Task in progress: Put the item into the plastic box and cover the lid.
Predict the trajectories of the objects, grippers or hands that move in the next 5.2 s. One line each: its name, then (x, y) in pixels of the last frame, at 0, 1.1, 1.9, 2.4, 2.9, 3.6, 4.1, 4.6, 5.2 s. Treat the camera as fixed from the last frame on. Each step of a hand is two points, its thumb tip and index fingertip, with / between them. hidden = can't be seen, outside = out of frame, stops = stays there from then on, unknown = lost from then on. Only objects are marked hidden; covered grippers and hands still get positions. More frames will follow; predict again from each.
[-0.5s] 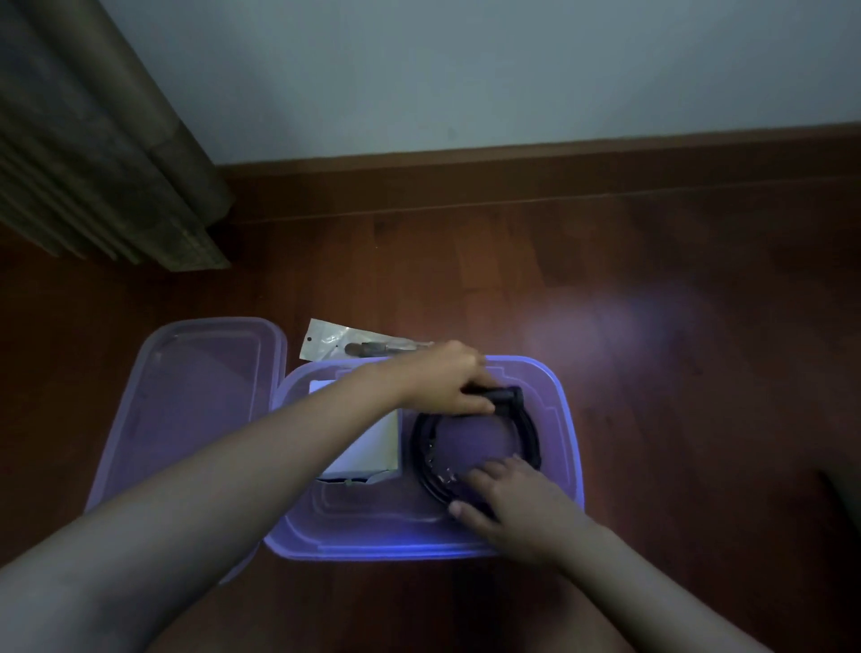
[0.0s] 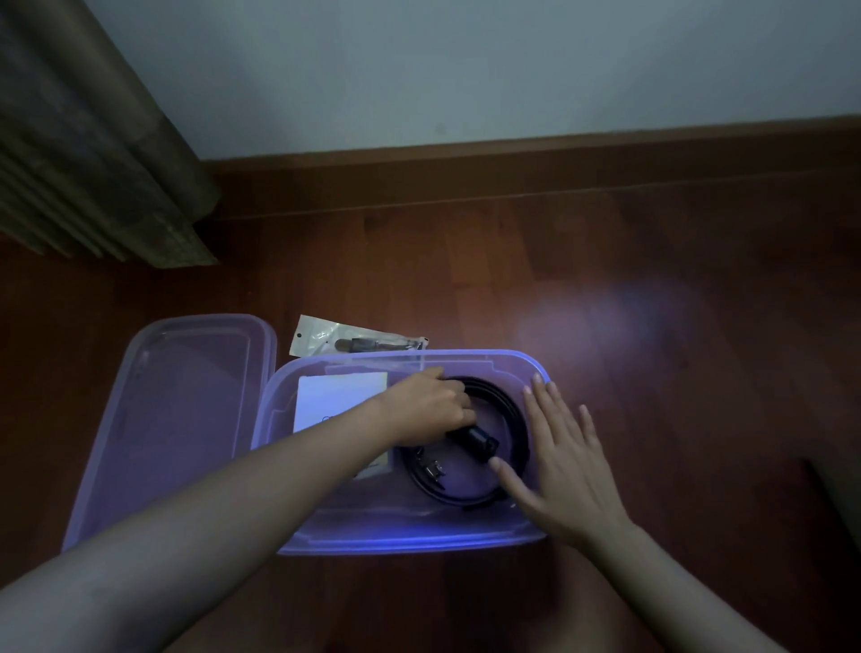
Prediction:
tool in white plastic packet: (358, 341) (401, 312) (376, 490) (368, 507) stops
translucent plastic lid: (175, 424) (175, 424) (175, 424) (175, 424) (195, 436) (155, 446) (59, 421) (400, 408) (410, 432)
left hand: (446, 424)/(457, 423) (389, 348)/(408, 304) (329, 483)/(384, 475) (223, 412)/(210, 365) (119, 482)/(75, 468) (57, 488)/(37, 483) outside (332, 336)/(332, 305) (368, 360)/(370, 330)
right hand: (498, 455)/(528, 391) (498, 456)/(541, 382) (508, 460)/(536, 383) (375, 420)/(402, 352) (145, 571)/(174, 482) (128, 582)/(149, 501) (123, 340)/(175, 256) (535, 366)/(554, 368) (534, 410)/(557, 397)

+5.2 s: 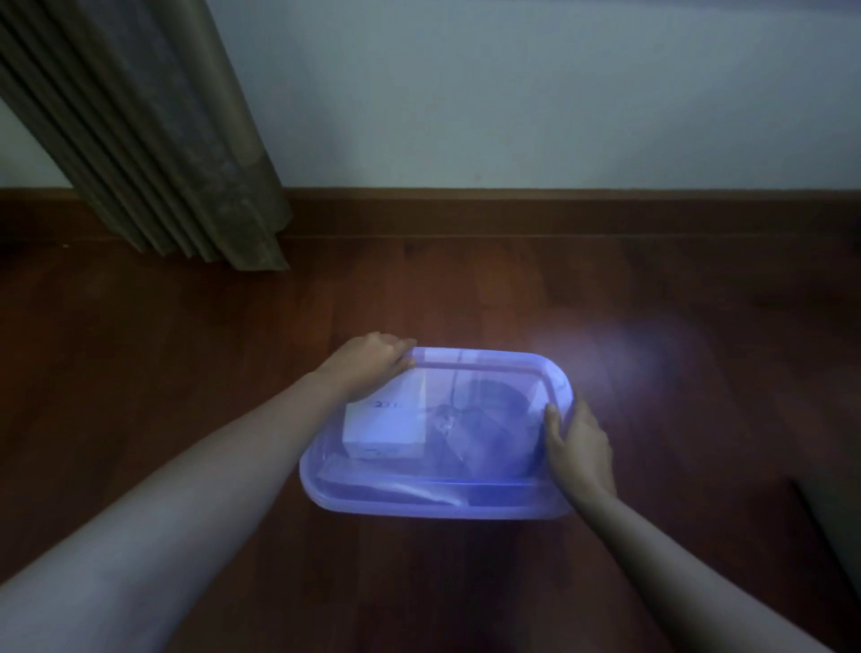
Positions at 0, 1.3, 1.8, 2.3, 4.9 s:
black coiled cable lock: (490, 431) (490, 431) (490, 431) (486, 432) (12, 331)
translucent plastic lid: (440, 425) (446, 429) (446, 429) (445, 431) outside
translucent plastic box: (440, 442) (440, 442) (445, 436) (445, 441) outside
right hand: (553, 406)/(571, 400) (550, 375)/(562, 382) (561, 362)/(561, 378) (551, 415)/(563, 436) outside

